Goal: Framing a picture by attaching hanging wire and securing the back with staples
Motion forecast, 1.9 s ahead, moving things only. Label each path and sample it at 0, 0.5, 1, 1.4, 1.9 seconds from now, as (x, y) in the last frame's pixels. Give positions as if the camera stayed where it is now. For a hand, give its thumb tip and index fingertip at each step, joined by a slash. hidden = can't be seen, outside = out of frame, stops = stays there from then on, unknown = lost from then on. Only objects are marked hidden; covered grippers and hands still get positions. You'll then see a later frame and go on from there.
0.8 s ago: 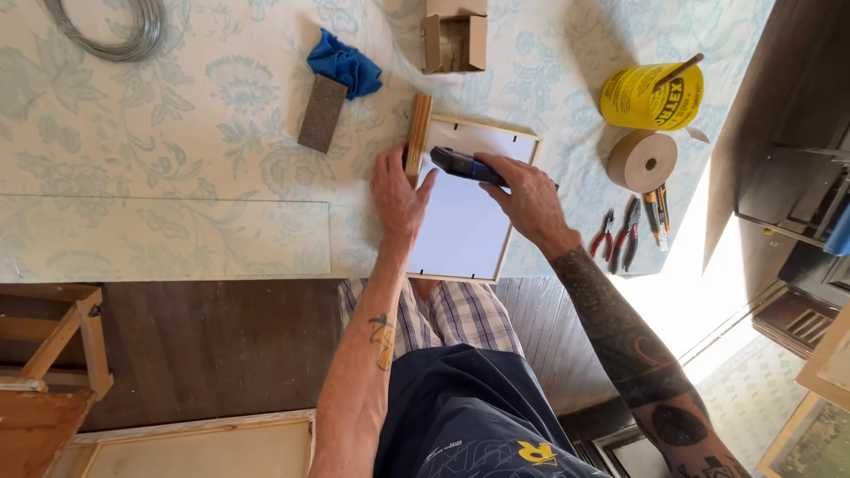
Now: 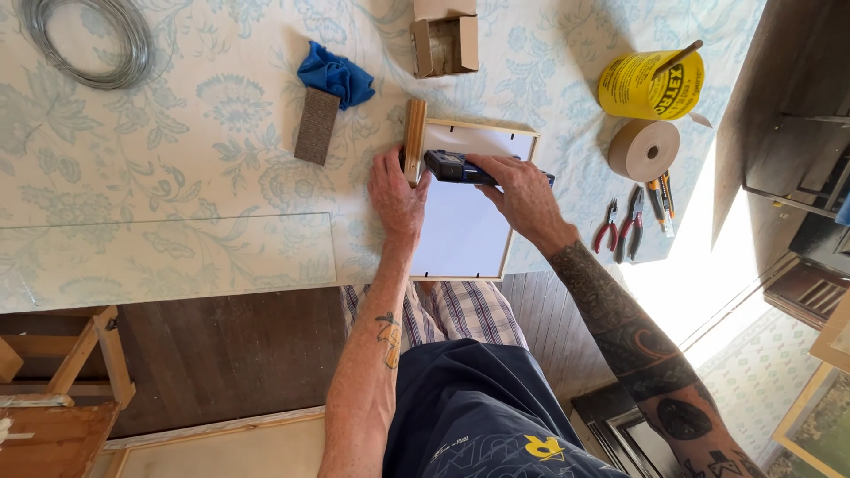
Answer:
right hand: (481, 183)/(464, 156) (482, 182)/(467, 157) (482, 183)/(465, 157) (481, 188)/(484, 174) (487, 192)/(488, 176)

